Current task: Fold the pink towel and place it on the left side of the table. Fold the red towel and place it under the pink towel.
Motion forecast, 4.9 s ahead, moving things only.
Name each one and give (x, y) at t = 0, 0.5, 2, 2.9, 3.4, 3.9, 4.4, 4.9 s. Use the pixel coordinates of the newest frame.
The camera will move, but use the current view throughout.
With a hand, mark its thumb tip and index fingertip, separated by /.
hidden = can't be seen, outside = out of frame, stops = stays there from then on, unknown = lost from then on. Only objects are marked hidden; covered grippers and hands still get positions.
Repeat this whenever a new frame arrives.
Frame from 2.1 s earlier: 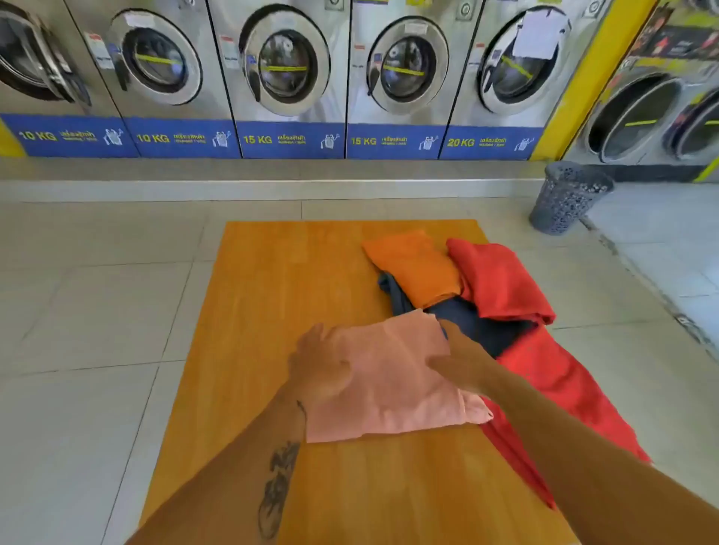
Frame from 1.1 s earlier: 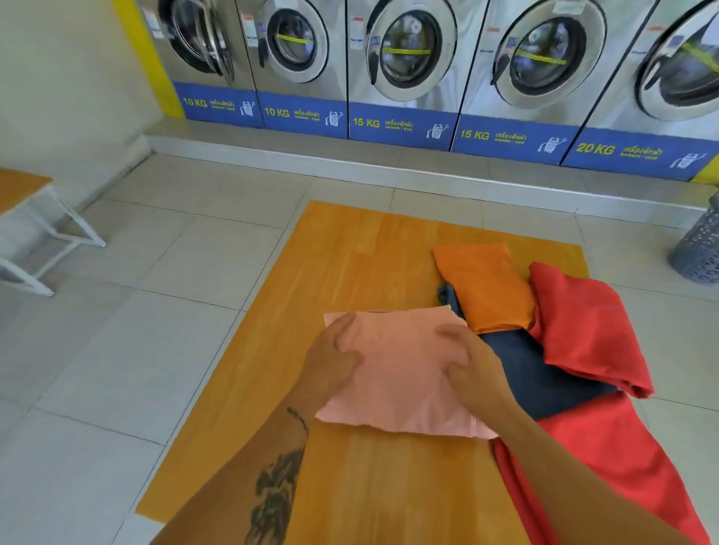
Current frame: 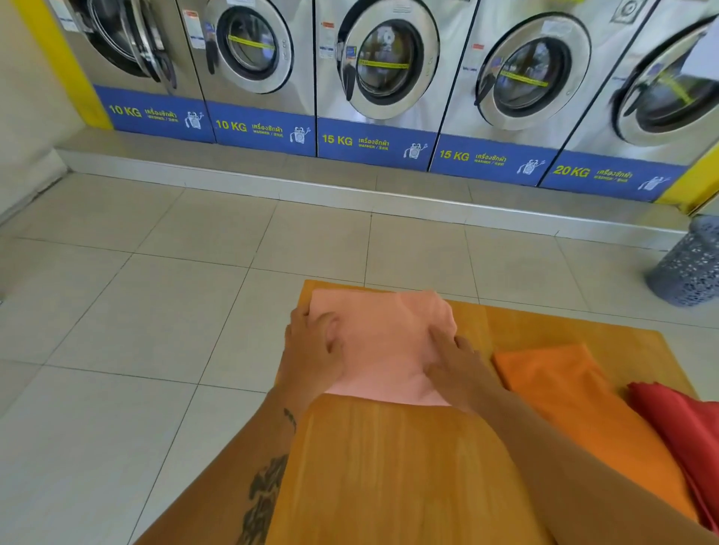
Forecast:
red towel: outside outside outside outside outside (387, 531) (380, 530) (380, 530)
red towel: (685, 438) (685, 438) (685, 438) (685, 438) (685, 438) (685, 438) (685, 438) (697, 471)
left hand: (338, 339)/(335, 315) (469, 459)/(487, 431) outside outside (347, 496)/(355, 453) (309, 470)/(326, 432) outside/(686, 527) outside
right hand: (431, 361)/(434, 326) outside/(598, 502) outside outside (469, 530)/(467, 468) (468, 513)/(464, 444) outside outside

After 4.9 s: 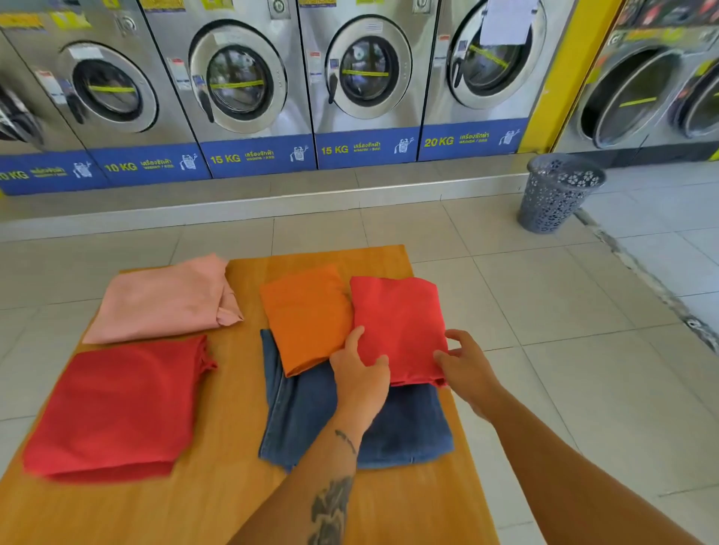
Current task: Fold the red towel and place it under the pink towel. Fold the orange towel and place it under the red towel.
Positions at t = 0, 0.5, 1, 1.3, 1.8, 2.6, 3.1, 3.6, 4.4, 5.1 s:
red towel: (399, 328) (357, 366) (348, 365) (347, 368) (282, 418) outside (56, 531) stops
orange towel: (308, 316) (308, 316) (308, 316) (308, 316) (308, 316) (308, 316) (308, 316) (308, 316) (325, 336) (386, 386)
left hand: (382, 353)/(363, 324) (289, 367)/(305, 328) (319, 399)/(275, 362) (321, 404)/(296, 354) (206, 430)/(203, 390) outside outside (295, 379)/(299, 341) (340, 394)/(349, 364) (344, 360)/(341, 319)
right hand: (438, 355)/(442, 334) (421, 374)/(422, 349) (393, 339)/(408, 313) (379, 343)/(396, 315) (333, 403)/(331, 344) outside/(143, 475) (194, 476)/(228, 417) (348, 369)/(377, 335) (366, 332)/(388, 297) (423, 386)/(421, 349)

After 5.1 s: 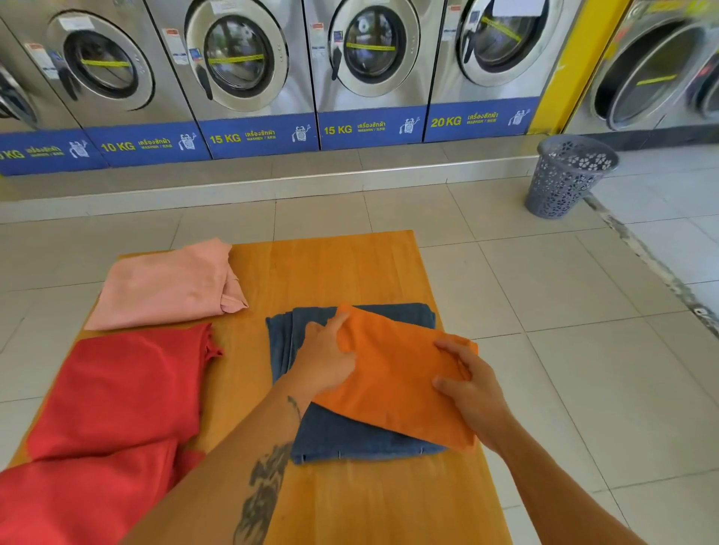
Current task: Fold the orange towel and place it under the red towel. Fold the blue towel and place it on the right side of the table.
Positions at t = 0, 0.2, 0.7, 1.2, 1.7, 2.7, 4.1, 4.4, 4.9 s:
orange towel: (395, 376) (390, 380) (297, 412) (110, 529) outside outside stops
folded blue denim cloth: (343, 427) (343, 427) (343, 427) (343, 427) (343, 427) (343, 427) (352, 278) (360, 278) (360, 278)
left hand: (353, 350)/(348, 308) (352, 367)/(352, 322) (187, 432)/(204, 386) outside outside (294, 420)/(297, 389) (283, 323)/(288, 302) (209, 384)/(218, 357) (67, 411)/(63, 387)
right hand: (434, 378)/(432, 339) (430, 375)/(417, 337) (319, 419)/(306, 378) outside/(46, 527) outside (444, 395)/(444, 359) (386, 294)/(390, 266) (345, 337)/(345, 304) (222, 375)/(229, 342)

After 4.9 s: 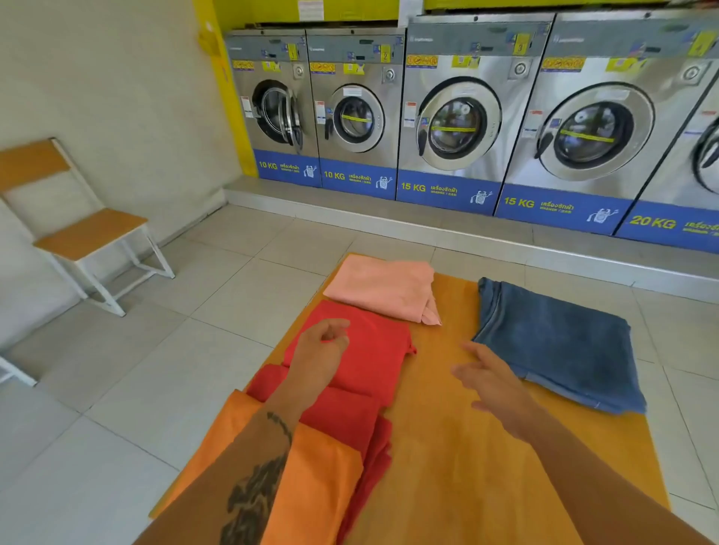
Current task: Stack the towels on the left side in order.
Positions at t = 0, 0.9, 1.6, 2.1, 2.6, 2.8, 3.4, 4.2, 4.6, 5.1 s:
red towel: (365, 351) (362, 316) (391, 292) (394, 278) stops
orange towel: (301, 478) (301, 478) (301, 478) (301, 478) (288, 486) (284, 485) (300, 449) (326, 411) (372, 282) (380, 265)
left hand: (347, 341)/(353, 324) (333, 284)/(335, 257) (349, 274)/(353, 260) (289, 324)/(301, 311) (235, 411)/(242, 382) (220, 440)/(225, 402) (243, 435)/(239, 396) (274, 378)/(293, 358) (335, 264)/(346, 248) (346, 268)/(352, 255)
right hand: (451, 367)/(455, 345) (383, 303)/(400, 272) (411, 284)/(431, 267) (390, 343)/(403, 326) (336, 456)/(340, 428) (319, 483)/(327, 441) (332, 459)/(375, 420) (383, 412)/(374, 379) (422, 287)/(413, 268) (414, 279)/(422, 262)

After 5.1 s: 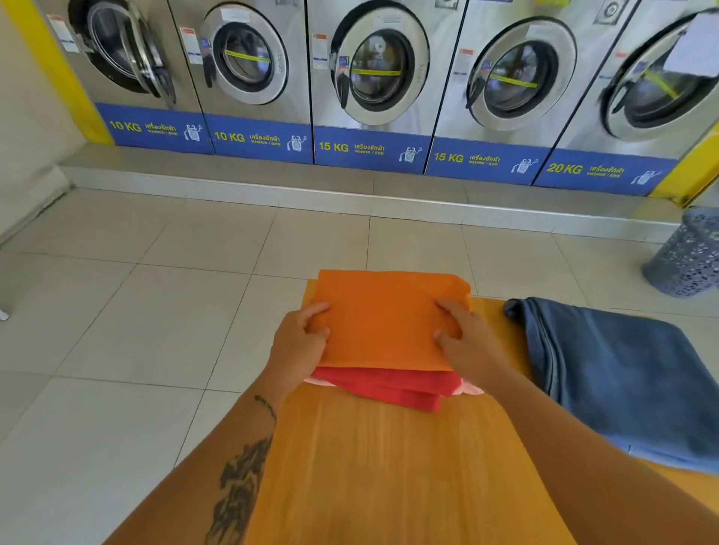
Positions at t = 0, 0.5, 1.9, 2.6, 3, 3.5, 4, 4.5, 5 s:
red towel: outside outside outside (393, 293) (387, 302) (407, 306) (399, 307) (379, 304) (381, 312)
orange towel: (388, 320) (388, 350) stops
left hand: (324, 326)/(329, 300) outside/(295, 520) outside (343, 272)/(342, 244) (340, 280)/(342, 264) (397, 271)/(406, 258) (383, 282)/(378, 259) (328, 277)/(328, 281) (319, 292)/(317, 285)
right hand: (438, 329)/(440, 297) (477, 500)/(465, 464) outside (444, 289)/(442, 256) (433, 303)/(435, 279) (468, 322)/(459, 295) (421, 281)/(432, 270) (428, 287)/(450, 264) (441, 318)/(446, 292)

